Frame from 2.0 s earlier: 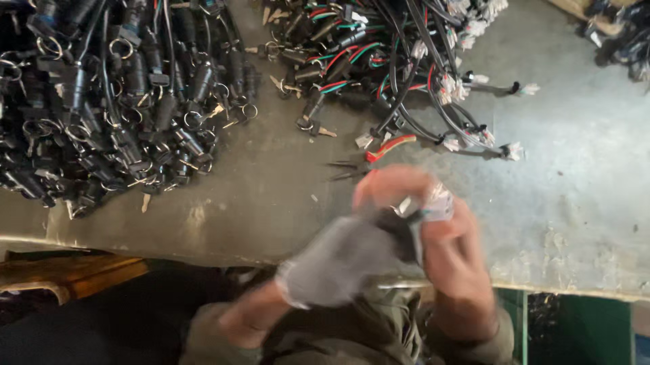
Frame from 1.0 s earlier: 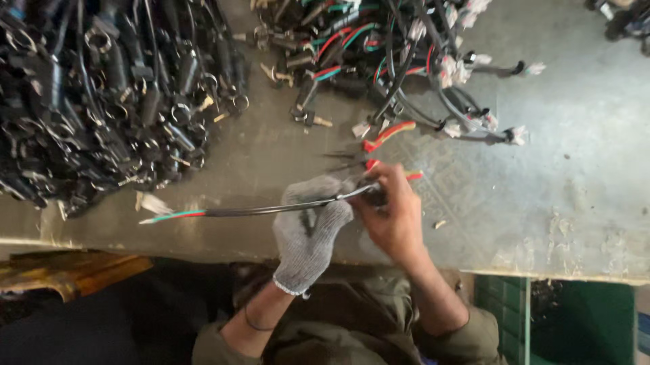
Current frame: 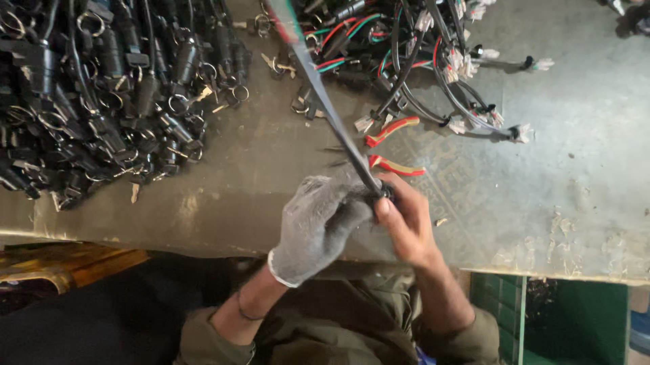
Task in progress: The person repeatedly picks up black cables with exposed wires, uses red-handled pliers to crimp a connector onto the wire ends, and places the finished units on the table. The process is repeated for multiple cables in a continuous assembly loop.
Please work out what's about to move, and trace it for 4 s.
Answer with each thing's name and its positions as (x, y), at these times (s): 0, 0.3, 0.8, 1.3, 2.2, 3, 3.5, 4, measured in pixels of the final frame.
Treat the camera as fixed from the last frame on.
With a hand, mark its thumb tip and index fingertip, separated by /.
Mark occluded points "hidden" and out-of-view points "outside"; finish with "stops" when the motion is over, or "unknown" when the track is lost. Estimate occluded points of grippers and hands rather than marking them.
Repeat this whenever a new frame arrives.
red and yellow long-nose pliers: (374, 151) (374, 151) (374, 151) (342, 155) (375, 206) (370, 216) (372, 221) (367, 170)
black cable with key switch: (347, 145) (335, 137) (323, 165) (304, 114) (388, 186) (394, 168) (398, 199) (161, 126)
left hand: (366, 205)/(362, 175) (371, 221)/(377, 183) (361, 235)/(364, 230) (304, 180)/(315, 163) (351, 256)/(355, 193) (339, 215)/(339, 181) (350, 255)/(360, 198) (200, 126)/(153, 73)
right hand: (379, 206)/(367, 191) (377, 204)/(374, 190) (359, 233)/(340, 212) (341, 189)/(354, 138) (359, 212)/(372, 193) (353, 219)/(363, 204) (350, 220)/(358, 203) (358, 167)/(378, 134)

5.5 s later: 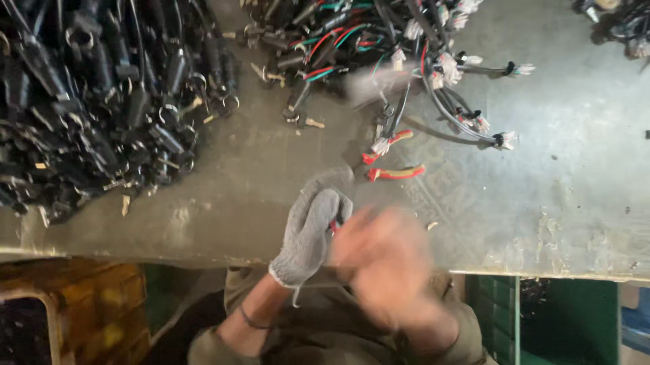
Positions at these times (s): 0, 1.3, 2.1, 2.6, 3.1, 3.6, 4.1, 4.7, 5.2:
red and yellow long-nose pliers: (372, 166) (372, 166) (372, 166) (372, 166) (372, 166) (372, 166) (372, 166) (375, 213) (366, 208)
black cable with key switch: (343, 208) (424, 212) (283, 204) (285, 210) (305, 153) (277, 246) (300, 113) (374, 161) (360, 160)
left hand: (338, 203)/(349, 183) (360, 247)/(363, 239) (330, 219)/(307, 178) (344, 224)/(342, 199) (351, 220)/(349, 185) (344, 257)/(350, 242) (318, 188)/(326, 158) (320, 223)/(343, 200) (339, 248)/(329, 186)
right hand: (356, 247)/(356, 245) (553, 137)/(525, 158) (354, 219)/(343, 195) (357, 223)/(348, 197) (362, 207)/(348, 208) (351, 247)/(327, 237) (343, 213)/(359, 165) (368, 215)/(365, 184) (348, 214)/(360, 194)

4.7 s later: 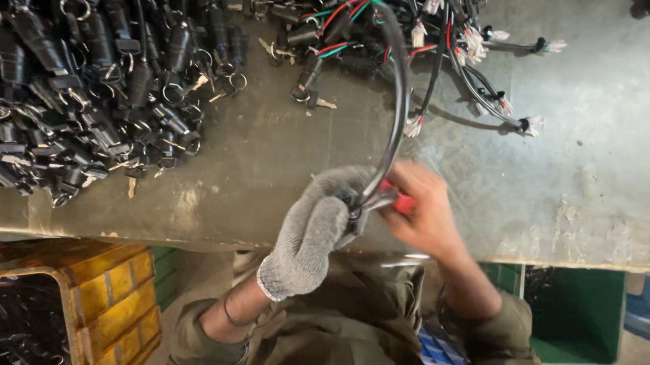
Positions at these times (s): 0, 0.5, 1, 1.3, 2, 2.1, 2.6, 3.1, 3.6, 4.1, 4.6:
red and yellow long-nose pliers: (393, 198) (383, 192) (380, 201) (373, 206) (372, 164) (376, 153) (391, 153) stops
black cable with key switch: (394, 142) (379, 141) (385, 129) (397, 131) (295, 159) (131, 67) hidden hidden hidden hidden hidden
black cable with key switch: hidden hidden hidden hidden hidden hidden hidden (431, 136) (328, 178) (336, 161) (452, 228)
left hand: (335, 207)/(359, 184) (354, 233)/(345, 168) (337, 213)/(338, 168) (337, 213)/(340, 166) (301, 179)/(279, 138) (192, 118)/(144, 66) (346, 189)/(342, 145) (385, 168)/(378, 142) (343, 171)/(353, 159) (351, 177)/(366, 168) (436, 251)/(428, 207)
right hand: (383, 199)/(381, 167) (361, 198)/(375, 178) (370, 201)/(384, 192) (358, 212)/(368, 193) (348, 181)/(377, 146) (378, 137)/(401, 101) outside (531, 114)/(547, 93) (322, 238)/(304, 216) (364, 197)/(361, 187) (647, 183)/outside

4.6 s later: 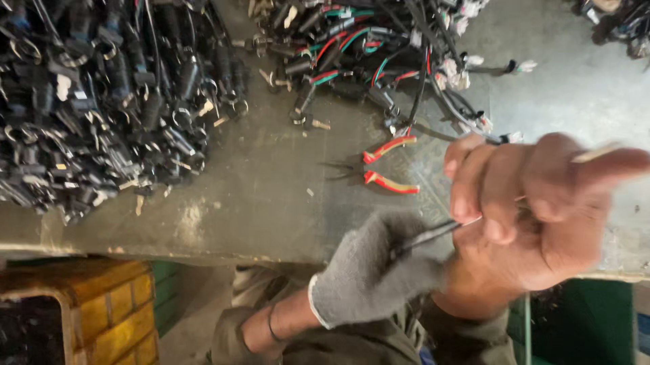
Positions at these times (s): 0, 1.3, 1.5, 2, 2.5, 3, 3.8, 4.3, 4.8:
red and yellow long-nose pliers: (370, 167) (370, 167) (370, 167) (370, 167) (370, 167) (363, 169) (369, 200) (370, 205) (366, 210)
black cable with key switch: (432, 234) (287, 186) (309, 176) (298, 189) (323, 148) (328, 124) (394, 178) (379, 162) (393, 161)
left hand: (421, 260)/(412, 219) (352, 219)/(347, 191) (357, 222)/(356, 196) (355, 222)/(363, 193) (352, 213)/(361, 204) (319, 195)/(330, 176) (348, 238)/(351, 184) (343, 231)/(332, 186) (331, 224)/(331, 180)
right hand: (593, 185)/(604, 159) (360, 216)/(356, 194) (370, 217)/(358, 199) (360, 211)/(345, 202) (366, 213)/(353, 201) (364, 190)/(377, 157) (348, 203)/(371, 197) (366, 219)/(372, 204) (347, 227)/(362, 205)

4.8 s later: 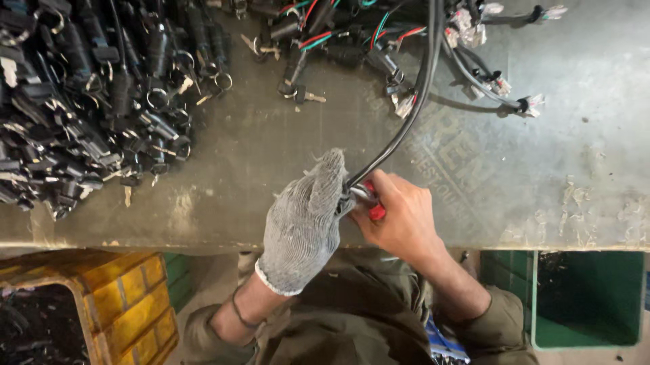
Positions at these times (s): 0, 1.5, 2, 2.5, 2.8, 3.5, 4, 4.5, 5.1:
red and yellow long-nose pliers: (372, 201) (382, 150) stops
black cable with key switch: hidden hidden (387, 153) (345, 174) (290, 205) (440, 255) (314, 154) (277, 202) (290, 205)
left hand: (334, 207)/(332, 160) (112, 130)/(34, 85) (359, 186)/(346, 133) (285, 246)/(286, 240) (296, 185)/(294, 173) (416, 277)/(418, 262) (330, 171)/(329, 149) (359, 199)/(336, 145) (365, 208)/(353, 180)
right hand: (352, 208)/(368, 184) (365, 84)/(398, 49) (362, 163)/(390, 141) (320, 222)/(312, 228) (331, 234)/(323, 218) (600, 235)/(568, 257) (341, 190)/(364, 152) (358, 190)/(358, 162) (370, 207)/(366, 177)

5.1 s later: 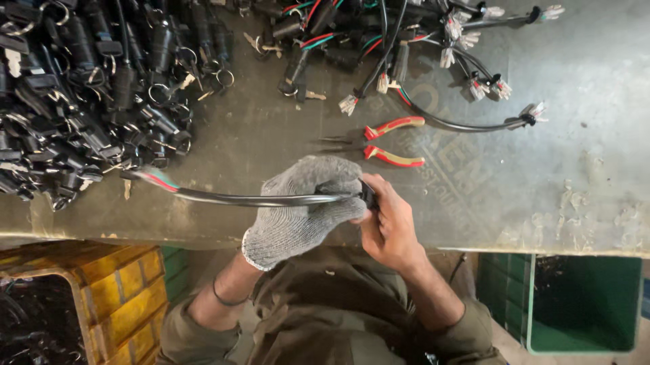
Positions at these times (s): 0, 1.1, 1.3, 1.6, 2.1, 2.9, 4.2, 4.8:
red and yellow long-nose pliers: (371, 143) (371, 143) (371, 143) (371, 143) (375, 158) (379, 211) (378, 216) (365, 178)
black cable with key switch: (284, 201) (305, 211) (296, 250) (284, 205) (306, 119) (401, 171) (420, 173) (306, 180)
left hand: (358, 205)/(346, 177) (371, 224)/(380, 189) (362, 261)/(375, 230) (363, 230)/(367, 229) (310, 181)/(323, 159) (350, 255)/(356, 194) (359, 241)/(350, 182) (324, 187)/(298, 134)
right hand: (364, 206)/(361, 175) (372, 205)/(365, 211) (366, 244)/(362, 253) (364, 235)/(352, 222) (367, 176)/(390, 138) (369, 209)/(381, 197) (365, 224)/(376, 207) (344, 202)/(371, 169)

